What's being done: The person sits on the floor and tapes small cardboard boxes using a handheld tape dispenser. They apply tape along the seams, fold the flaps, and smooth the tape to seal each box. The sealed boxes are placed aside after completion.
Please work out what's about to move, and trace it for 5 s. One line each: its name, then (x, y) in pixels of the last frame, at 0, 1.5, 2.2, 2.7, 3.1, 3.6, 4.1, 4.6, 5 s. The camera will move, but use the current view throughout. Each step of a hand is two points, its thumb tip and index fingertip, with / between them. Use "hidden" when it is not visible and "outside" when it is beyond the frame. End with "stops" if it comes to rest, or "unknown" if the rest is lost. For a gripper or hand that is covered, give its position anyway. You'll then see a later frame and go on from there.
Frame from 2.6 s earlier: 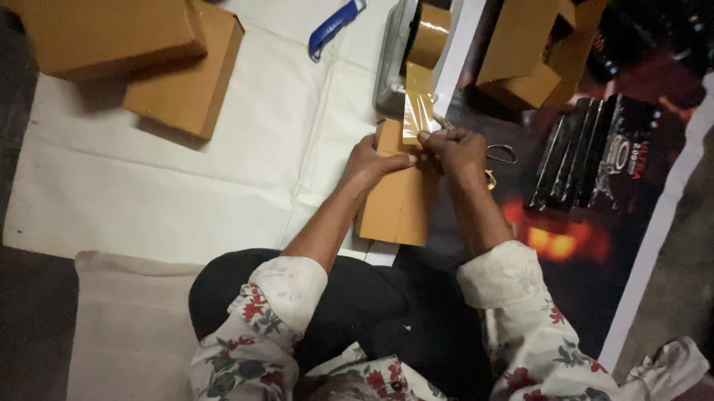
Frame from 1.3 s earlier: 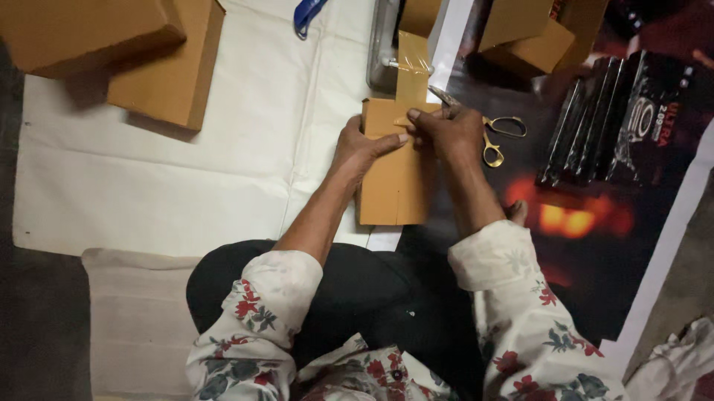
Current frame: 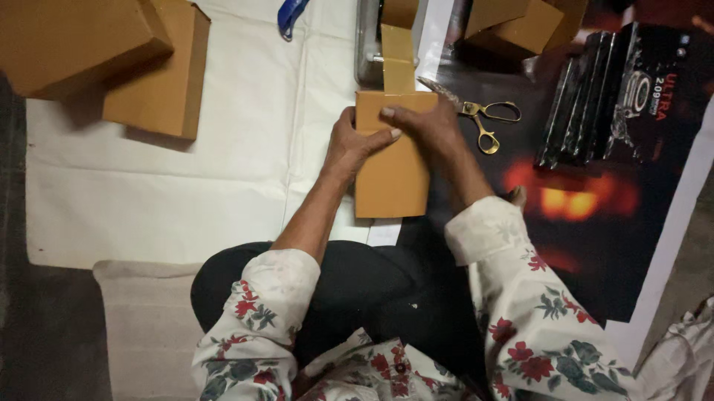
small brown cardboard box: (394, 156) (375, 145) (370, 143) (373, 140) (377, 123) (382, 134) (382, 140) (383, 137) (385, 132)
grey tape dispenser: (386, 28) (386, 28) (386, 28) (386, 28) (386, 28) (386, 28) (386, 28) outside outside
strip of brown packing tape: (398, 62) (391, 29) (384, 24) (387, 18) (388, 30) (388, 30) (389, 34) (392, 37) (391, 16)
left hand: (396, 131)/(372, 112) (385, 143)/(346, 84) (383, 124)/(351, 93) (389, 124)/(354, 90) (390, 119)/(356, 81) (387, 122)/(367, 82) (385, 127)/(370, 86) (304, 11)/(395, 42) outside/(380, 5)
right hand: (387, 112)/(392, 101) (385, 123)/(398, 99) (371, 84)/(385, 101) (374, 63)/(383, 91) (436, 50)/(399, 87) (419, 127)/(401, 113) (397, 135)/(398, 94) (393, 139)/(400, 95) (396, 144)/(406, 90)

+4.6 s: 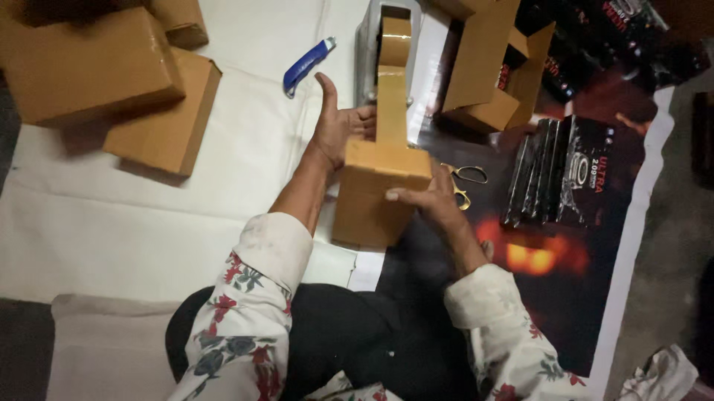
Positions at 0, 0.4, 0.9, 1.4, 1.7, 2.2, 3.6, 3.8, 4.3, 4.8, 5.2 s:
small brown cardboard box: (380, 193) (383, 189) (383, 179) (385, 186) (390, 185) (389, 245) (392, 228) (392, 225) (393, 221) (389, 226) (386, 216)
grey tape dispenser: (386, 53) (397, 98) stops
strip of brown packing tape: (392, 107) (392, 90) (388, 98) (390, 105) (394, 109) (389, 124) (390, 136) (391, 137) (391, 139) (388, 146) (388, 153)
left hand: (313, 78)/(391, 108) (317, 52)/(378, 76) (374, 210)/(362, 162) (369, 214)/(364, 170) (377, 209)/(370, 166) (379, 247)/(372, 201) (372, 256)/(365, 213) (374, 253)/(368, 211) (369, 239)/(373, 199) (362, 234)/(380, 199) (351, 187)/(353, 177)
right hand: (391, 196)/(397, 156) (393, 201)/(402, 153) (396, 208)/(402, 161) (394, 216)/(406, 171) (400, 215)/(409, 171) (406, 238)/(401, 201) (400, 254)/(403, 209) (400, 253)/(404, 207) (428, 232)/(420, 191) (401, 187)/(385, 190) (400, 190)/(386, 180)

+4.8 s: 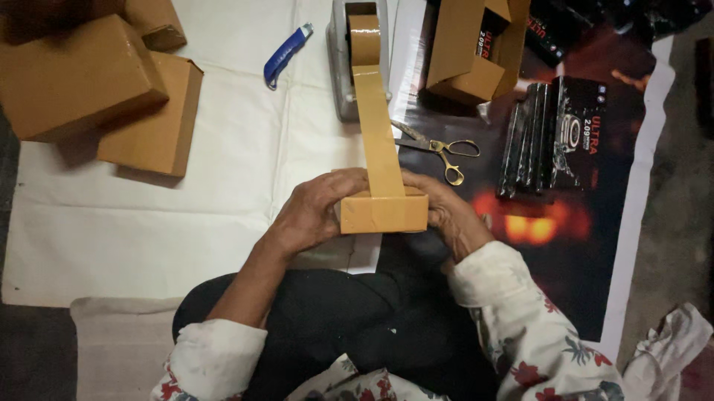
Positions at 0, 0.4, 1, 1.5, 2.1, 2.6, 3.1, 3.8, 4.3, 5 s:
small brown cardboard box: (384, 212) (381, 202) (382, 205) (389, 192) (388, 186) (389, 193) (387, 194) stops
strip of brown packing tape: (377, 131) (378, 138) (378, 145) (386, 142) (382, 133) (381, 136) (380, 137) (381, 135) (377, 114) (374, 111)
left hand: (355, 220)/(369, 183) (342, 175)/(345, 166) (360, 181)/(344, 163) (364, 165)/(340, 139) (357, 137)/(350, 130) (356, 135)/(361, 136) (353, 135)/(360, 136) (353, 134)/(362, 134) (354, 133)/(361, 134) (382, 144)/(359, 137)
right hand: (395, 173)/(380, 177) (392, 175)/(380, 166) (389, 177)/(380, 162) (403, 178)/(398, 138) (415, 149)/(408, 127) (419, 160)/(412, 135) (417, 163)/(411, 135) (418, 163)/(411, 133) (418, 165)/(414, 133) (380, 215)/(432, 146)

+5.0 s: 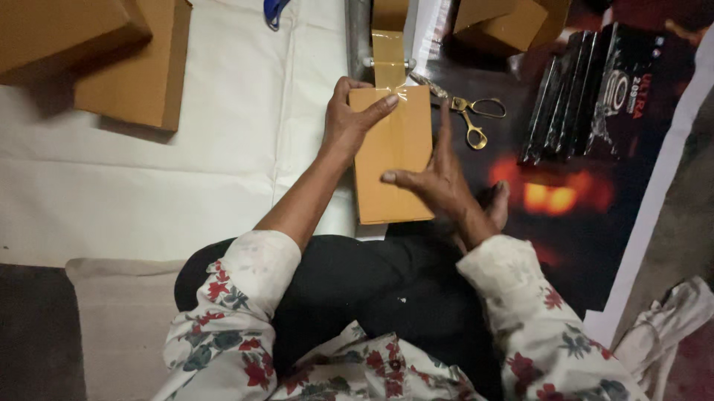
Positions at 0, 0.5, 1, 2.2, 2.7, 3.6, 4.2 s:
small brown cardboard box: (392, 155) (393, 156) (393, 157) (394, 157) (391, 156) (384, 166) (373, 152)
grey tape dispenser: (379, 29) (379, 29) (379, 29) (379, 29) (379, 29) outside outside
strip of brown packing tape: (388, 62) (394, 59) (393, 63) (391, 63) (392, 58) (392, 48) (384, 51)
left hand: (395, 101)/(370, 93) (384, 88)/(375, 90) (384, 86)/(373, 94) (378, 81)/(371, 94) (379, 83)/(370, 93) (331, 36)/(384, 51) (384, 134)/(360, 98)
right hand: (389, 181)/(451, 107) (390, 75)/(427, 62) (398, 186)/(449, 119) (398, 198)/(443, 145) (394, 124)/(400, 109) (391, 118)/(400, 99) (404, 81)/(389, 93)

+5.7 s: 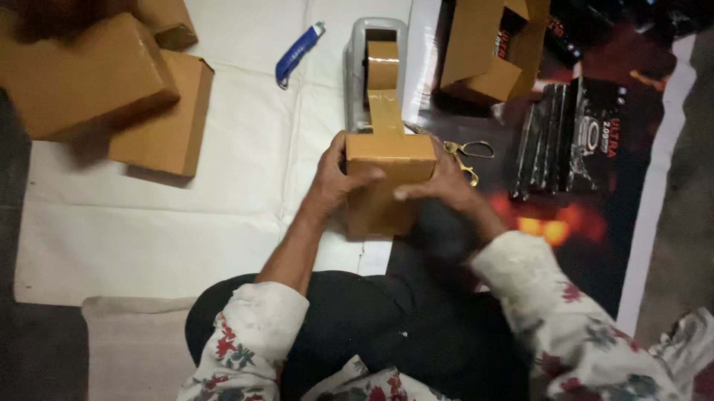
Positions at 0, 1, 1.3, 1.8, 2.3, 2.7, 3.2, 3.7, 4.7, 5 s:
grey tape dispenser: (377, 76) (377, 76) (377, 76) (377, 76) (377, 76) (377, 76) (377, 76) (381, 44) (367, 71) (367, 71)
strip of brown packing tape: (386, 113) (370, 97) (379, 99) (376, 95) (383, 97) (378, 110) (381, 125) (390, 116) (387, 127) (387, 126)
left hand: (371, 169)/(368, 142) (370, 206)/(354, 154) (384, 208)/(363, 169) (384, 204)/(363, 165) (375, 197)/(369, 147) (347, 153)/(361, 157) (363, 139)/(366, 134) (376, 100)/(372, 103) (370, 173)/(361, 144) (375, 164)/(381, 161)
right hand: (398, 195)/(405, 133) (391, 193)/(394, 155) (389, 161)/(400, 160) (397, 131)/(390, 150) (419, 142)/(391, 152) (411, 149)/(394, 156) (411, 161)/(391, 165) (414, 167)/(394, 151) (413, 178)/(415, 140) (419, 175)/(415, 141)

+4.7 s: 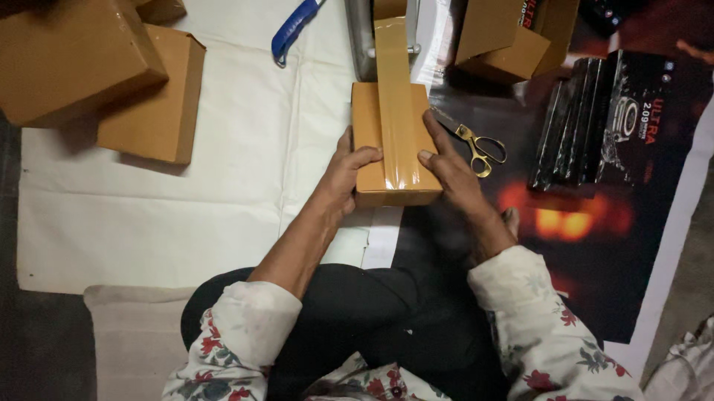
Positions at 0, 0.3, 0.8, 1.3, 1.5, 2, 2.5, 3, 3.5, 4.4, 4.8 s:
small brown cardboard box: (394, 145) (396, 145) (395, 145) (393, 146) (390, 144) (391, 141) (396, 140) (401, 135) (403, 129) stops
left hand: (378, 149)/(369, 119) (383, 139)/(389, 137) (382, 142)/(387, 139) (381, 144)/(387, 140) (378, 142)/(381, 141) (376, 141)/(380, 138) (380, 143)/(372, 133) (365, 123)/(370, 130) (363, 122)/(368, 127) (361, 122)/(368, 123) (362, 123)/(368, 121)
right hand: (422, 155)/(426, 115) (428, 151)/(425, 116) (405, 193)/(428, 120) (394, 184)/(424, 112) (393, 180)/(426, 111) (433, 146)/(421, 131) (418, 90)/(398, 100) (426, 81)/(401, 91) (436, 71)/(408, 80) (437, 69)/(411, 75) (437, 70)/(411, 73)

